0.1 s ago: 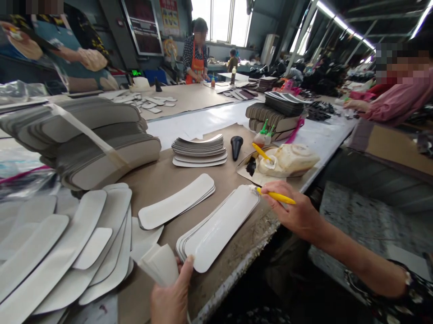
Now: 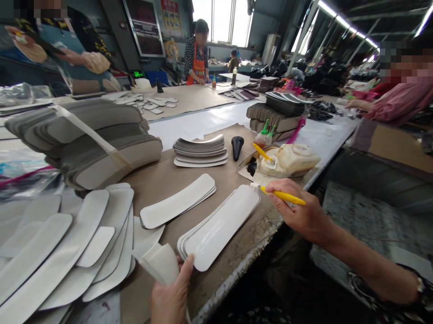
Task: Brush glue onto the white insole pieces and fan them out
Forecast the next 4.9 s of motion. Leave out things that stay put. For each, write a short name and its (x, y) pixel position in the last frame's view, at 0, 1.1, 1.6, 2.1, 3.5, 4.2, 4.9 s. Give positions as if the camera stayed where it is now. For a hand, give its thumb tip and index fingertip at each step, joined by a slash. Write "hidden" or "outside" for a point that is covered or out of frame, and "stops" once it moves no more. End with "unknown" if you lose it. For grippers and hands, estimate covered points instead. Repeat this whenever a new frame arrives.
yellow-handled glue brush: (279, 194) (236, 275) (240, 268) (233, 222) (251, 207) (253, 205) (269, 195)
bunch of translucent white strips: (161, 265) (190, 301) (188, 293) (160, 277) (157, 270) (161, 266) (153, 275)
white insole piece: (224, 226) (224, 226) (224, 226) (224, 226) (224, 226) (224, 226) (220, 238)
translucent white strip: hidden (207, 279) (218, 285) (255, 249) (221, 238) stops
left hand: (187, 253)/(180, 261) (212, 286)/(214, 272) (215, 280)/(208, 273) (185, 261)/(182, 266) (186, 262)/(178, 271) (190, 260)/(177, 271) (185, 266)/(173, 270)
right hand: (271, 196)/(265, 192) (210, 284)/(217, 281) (217, 259)/(224, 269) (222, 233)/(231, 238) (242, 213)/(245, 212) (244, 210)/(245, 208) (256, 193)/(259, 197)

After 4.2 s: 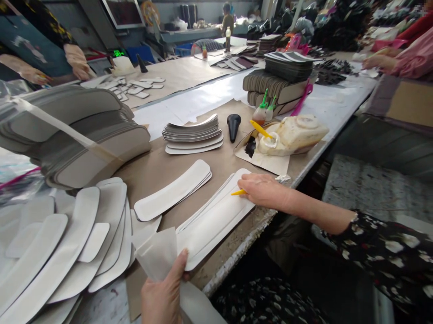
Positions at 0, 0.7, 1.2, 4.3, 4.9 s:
yellow-handled glue brush: (252, 189) (268, 177) (272, 200) (254, 212) (218, 214)
bunch of translucent white strips: (158, 257) (151, 265) (149, 280) outside (165, 257)
white insole piece: (215, 221) (218, 225) (217, 234) (24, 261) (24, 261)
translucent white strip: (216, 223) (217, 225) (218, 232) hidden hidden
left hand: (187, 248)/(177, 258) (182, 255)/(173, 257) (181, 266)/(170, 262) (77, 318)/(86, 323) (189, 245)/(188, 251)
right hand: (243, 194)/(244, 192) (254, 176)/(258, 180) (246, 198)/(263, 201) (229, 193)/(237, 202) (218, 195)/(213, 210)

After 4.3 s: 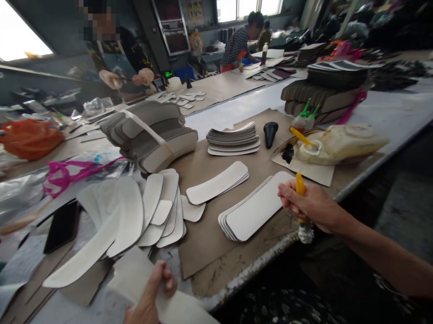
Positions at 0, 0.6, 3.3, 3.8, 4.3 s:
yellow-handled glue brush: (302, 205) (267, 203) (300, 198) (260, 207) (242, 211)
bunch of translucent white strips: (139, 277) (212, 234) hidden (211, 230) (209, 231)
translucent white strip: hidden hidden (276, 206) (272, 218) (261, 217)
left hand: (165, 253)/(166, 262) (233, 229)/(229, 235) unknown
right hand: (279, 186)/(283, 197) (269, 186)/(260, 200) (273, 196)/(281, 206) (251, 215)/(259, 219) (237, 216)/(240, 216)

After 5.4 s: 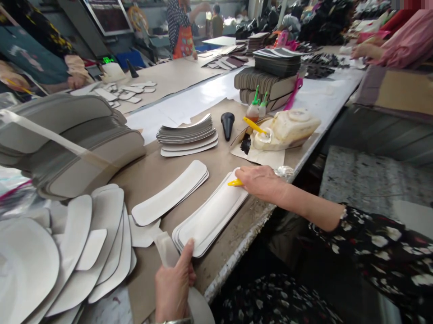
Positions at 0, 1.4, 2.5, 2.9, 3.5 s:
yellow-handled glue brush: (247, 181) (260, 179) (271, 203) (272, 212) (275, 209)
bunch of translucent white strips: (167, 252) (167, 251) (137, 291) (115, 307) (129, 301)
white insole piece: (212, 212) (212, 212) (210, 238) (207, 244) (214, 238)
translucent white strip: (215, 212) (216, 211) (211, 235) (208, 240) (215, 236)
left hand: (193, 238)/(191, 269) (193, 240)/(194, 265) (169, 273)/(165, 300) (163, 279)/(159, 291) (157, 283)/(159, 309)
right hand: (238, 181)/(241, 180) (250, 175)/(244, 173) (242, 197)/(254, 200) (248, 199)/(257, 199) (249, 198)/(255, 198)

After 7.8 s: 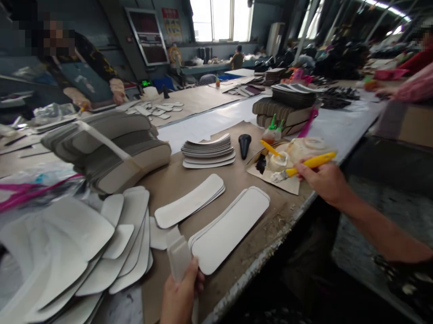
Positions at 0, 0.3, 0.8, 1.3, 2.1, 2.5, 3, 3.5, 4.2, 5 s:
yellow-handled glue brush: (304, 167) (235, 227) (229, 231) (268, 203) (268, 206) (286, 221) (233, 265) (242, 262) (217, 234) (205, 236)
bunch of translucent white strips: (179, 257) (177, 259) (178, 260) (177, 262) (178, 265) (166, 280) (197, 293) (192, 294) (167, 272) (171, 264)
translucent white strip: hidden hidden hidden hidden hidden hidden hidden (224, 277) (244, 249) (228, 244)
left hand: (197, 256)/(200, 278) (197, 258)/(197, 276) (196, 259)/(198, 275) (197, 261)/(199, 277) (201, 264)/(198, 268) (185, 274)/(193, 276) (226, 289)/(232, 291) (227, 275)/(218, 270) (191, 264)/(190, 286) (192, 257)/(192, 273)
right hand: (292, 165)/(292, 167) (230, 222)/(231, 225) (223, 228)/(226, 230) (264, 202)/(262, 202) (264, 206)/(260, 204) (270, 221)/(266, 222) (214, 274)/(226, 281) (225, 267)/(232, 277) (213, 251)/(225, 251) (203, 247)/(208, 241)

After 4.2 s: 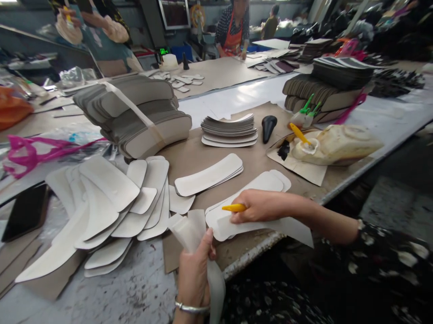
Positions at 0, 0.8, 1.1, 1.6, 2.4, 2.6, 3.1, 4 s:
yellow-handled glue brush: (240, 208) (223, 209) (223, 210) (272, 198) (276, 182) (276, 181) (289, 176) (307, 214)
bunch of translucent white strips: (189, 232) (193, 226) (193, 226) (194, 226) (195, 225) (198, 227) (192, 233) (177, 249)
white insole piece: (245, 202) (245, 202) (245, 202) (245, 202) (245, 202) (245, 202) (245, 202) (253, 226)
translucent white strip: (267, 225) (245, 219) (245, 221) (246, 215) (242, 209) (242, 208) (246, 209) (252, 225)
left hand: (211, 229)/(209, 247) (212, 224)/(211, 237) (218, 222)/(211, 229) (216, 225)/(210, 237) (217, 226)/(215, 242) (218, 226)/(215, 244) unknown
right hand: (235, 222)/(246, 224) (222, 217)/(224, 214) (224, 218)/(225, 214) (265, 203)/(267, 203) (272, 185)/(274, 183) (272, 185)/(274, 183) (282, 175)/(283, 180) (291, 193)/(287, 195)

